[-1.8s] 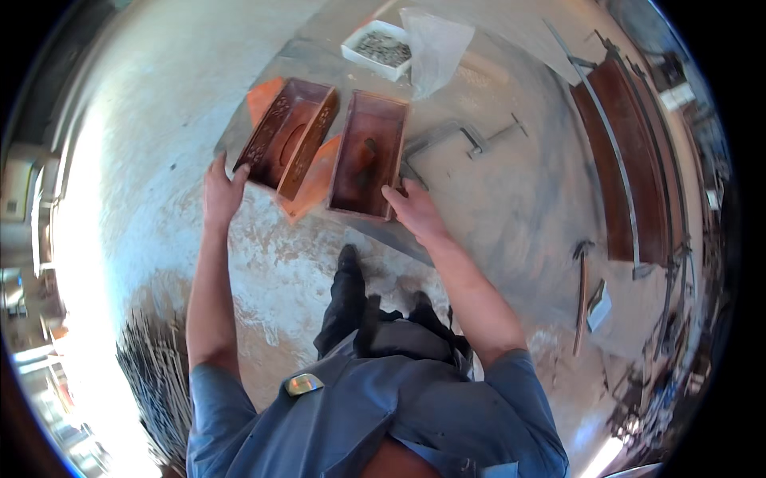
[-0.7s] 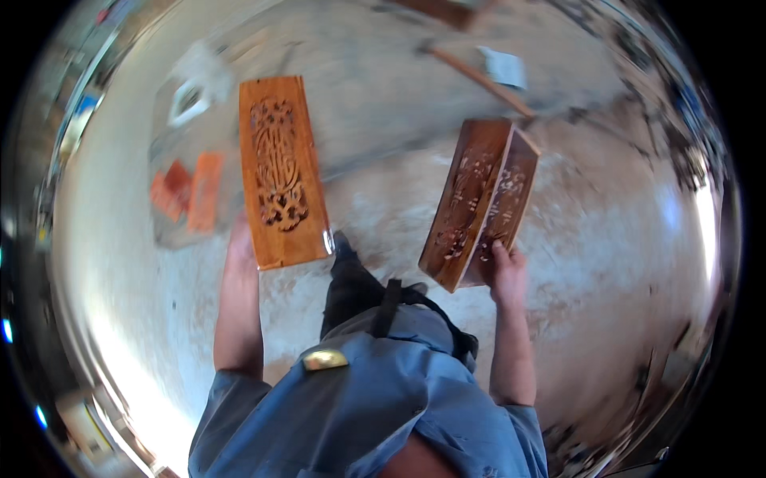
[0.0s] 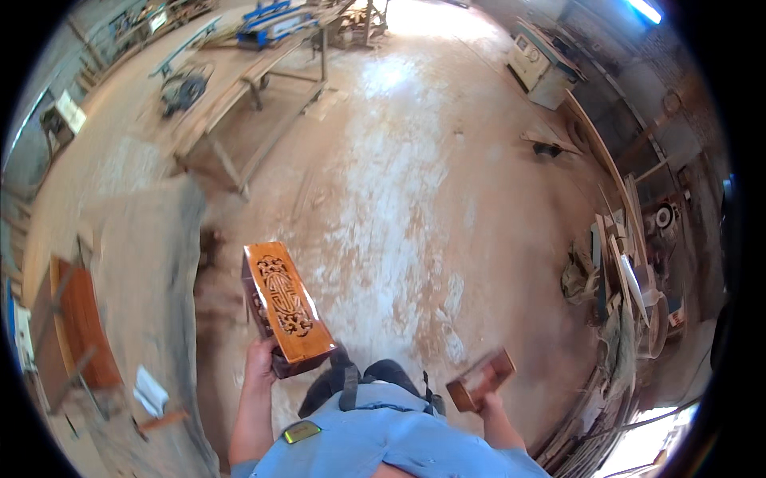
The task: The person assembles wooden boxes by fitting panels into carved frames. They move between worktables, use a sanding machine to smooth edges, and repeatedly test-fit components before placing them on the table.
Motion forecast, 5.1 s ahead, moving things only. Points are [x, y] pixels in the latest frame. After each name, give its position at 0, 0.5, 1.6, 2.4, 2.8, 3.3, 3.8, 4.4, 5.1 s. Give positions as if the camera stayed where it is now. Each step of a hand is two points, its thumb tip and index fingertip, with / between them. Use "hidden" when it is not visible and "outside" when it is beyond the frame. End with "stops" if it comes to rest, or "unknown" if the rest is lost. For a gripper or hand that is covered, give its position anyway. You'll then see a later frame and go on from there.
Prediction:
carved wooden tissue box: [285, 308] [349, 130] [408, 10] hidden hidden hidden outside outside outside
dark carved wooden box with open end: [481, 379] [477, 288] [487, 81] [473, 40] [466, 18] [450, 9] outside outside outside
left hand: [280, 338]/[285, 329] [343, 139]/[347, 141] [410, 9]/[410, 11] unknown
right hand: [481, 394]/[480, 389] [476, 293]/[472, 294] [488, 82]/[486, 85] [473, 40]/[472, 41] [467, 18]/[467, 19] [448, 9]/[450, 10] outside outside outside

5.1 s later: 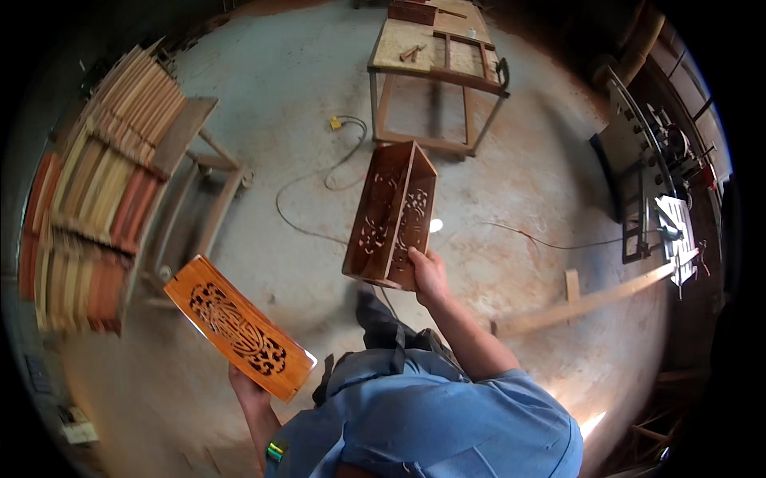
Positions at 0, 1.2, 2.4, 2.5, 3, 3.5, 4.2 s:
carved wooden tissue box: [239, 327] [288, 29] outside outside [432, 3] [425, 4] [425, 4]
dark carved wooden box with open end: [391, 215] [383, 44] [400, 45] [400, 44] [401, 54] [402, 51] [403, 35]
glossy red-brown wooden panel: hidden [409, 2] [409, 2] [409, 2] [409, 2] [407, 8] [376, 5]
left hand: [241, 347]/[245, 335] [274, 33]/[278, 35] outside/[406, 1] outside/[414, 3] [431, 6]/[431, 10] [389, 3]/[390, 3] outside
right hand: [412, 247]/[404, 245] [379, 51]/[379, 54] [386, 44]/[383, 47] [387, 43]/[384, 45] [384, 49]/[383, 53] [384, 46]/[384, 52] [392, 33]/[388, 39]

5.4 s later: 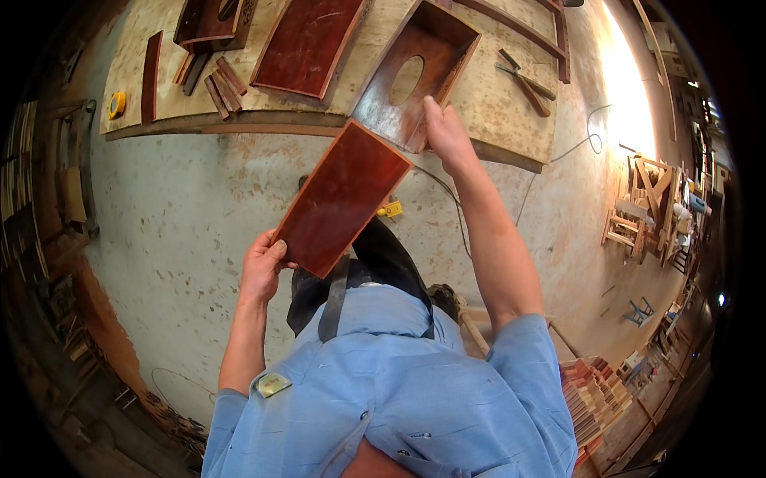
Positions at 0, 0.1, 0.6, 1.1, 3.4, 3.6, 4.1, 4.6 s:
glossy red-brown wooden panel: [340, 197] [340, 197] [345, 198] [345, 199] [352, 188] [353, 186] [352, 184] [323, 235]
left hand: [283, 240]/[289, 230] [282, 240]/[289, 229] [291, 243]/[296, 232] [291, 244]/[295, 234] [319, 248]/[324, 235] [320, 245]/[324, 233] [321, 244]/[324, 231] [288, 288]/[289, 268]
right hand: [427, 99]/[419, 113] [427, 99]/[419, 113] [425, 99]/[419, 116] [424, 98]/[417, 114] [448, 15]/[450, 13] [450, 14]/[450, 20] [449, 18]/[451, 18] [446, 16]/[459, 9]

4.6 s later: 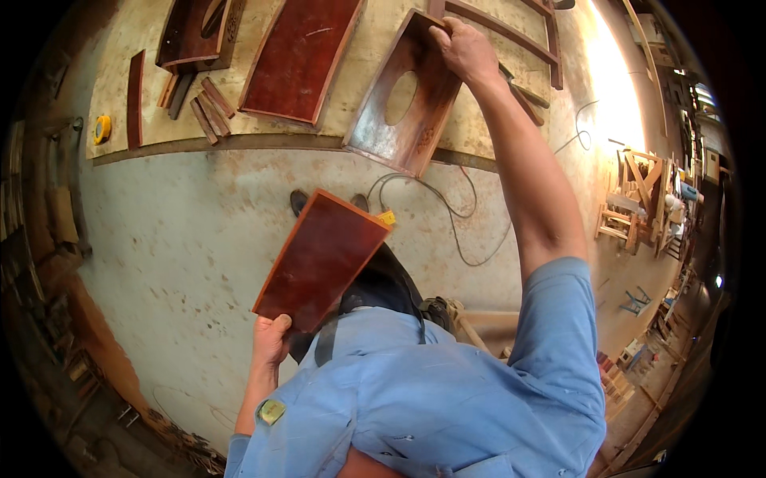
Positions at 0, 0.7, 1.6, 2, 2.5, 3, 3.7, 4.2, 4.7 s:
dark carved wooden box with open end: [407, 94] [434, 138] hidden hidden hidden hidden hidden hidden hidden
glossy red-brown wooden panel: [321, 261] [380, 269] [322, 471] outside outside [465, 465] [524, 447] [553, 430] [580, 412]
left hand: [289, 314]/[289, 293] [306, 296]/[324, 289] [332, 476]/[329, 472] outside outside [470, 462]/[467, 462] [526, 410]/[524, 410] [555, 391]/[552, 391] [572, 378]/[570, 378]
right hand: [436, 26]/[449, 18] [365, 307]/[363, 289] [314, 470]/[321, 465] outside/[331, 473] outside/[390, 477] [457, 469]/[460, 466] [519, 450]/[520, 447] [551, 434]/[551, 430] [577, 414]/[576, 413]

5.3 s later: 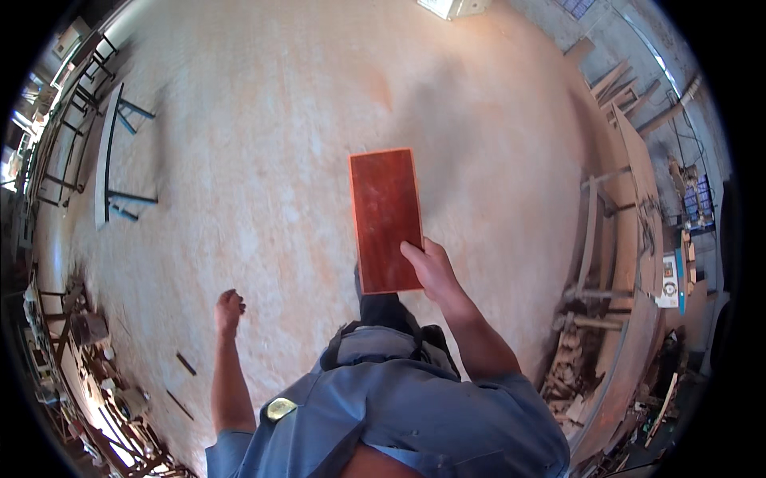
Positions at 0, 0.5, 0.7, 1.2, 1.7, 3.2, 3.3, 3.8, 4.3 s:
glossy red-brown wooden panel: [387, 221] [347, 48] [375, 65] [355, 40] outside outside outside outside outside
left hand: [235, 293]/[237, 290] [256, 239]/[257, 246] [243, 162]/[245, 165] [230, 50]/[228, 52] [248, 26]/[247, 28] outside outside outside outside
right hand: [404, 241]/[395, 236] [353, 52]/[352, 58] [377, 67]/[385, 72] [355, 39]/[362, 44] outside outside outside outside outside

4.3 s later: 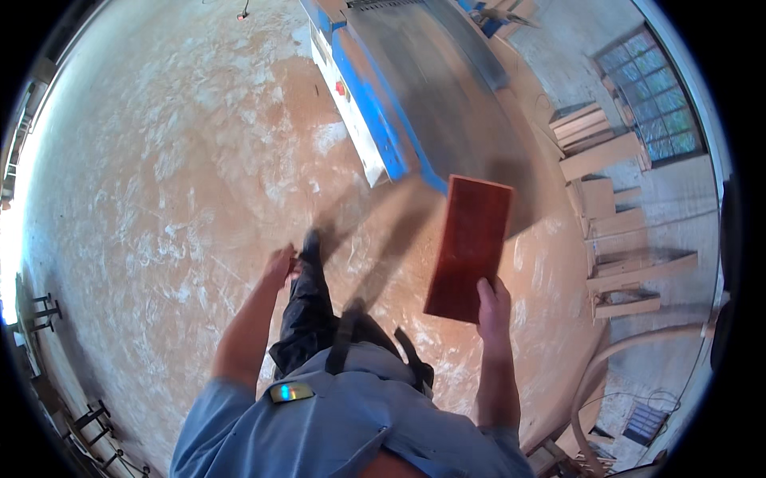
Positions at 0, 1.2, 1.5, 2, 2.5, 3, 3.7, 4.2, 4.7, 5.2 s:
glossy red-brown wooden panel: [469, 249] [461, 34] [452, 27] [451, 25] [442, 16] [434, 8] outside outside outside [276, 18]
left hand: [291, 243]/[296, 253] [316, 120]/[319, 127] [327, 82]/[328, 86] [468, 28]/[449, 29] [459, 18]/[437, 19] [452, 11]/[431, 13] outside outside outside [264, 18]/[269, 19]
right hand: [482, 279]/[476, 269] [473, 42]/[479, 42] [469, 39]/[477, 40] [473, 46]/[478, 47] [467, 36]/[471, 36] [458, 27]/[463, 26] [440, 3]/[444, 4] outside outside [295, 40]/[292, 47]

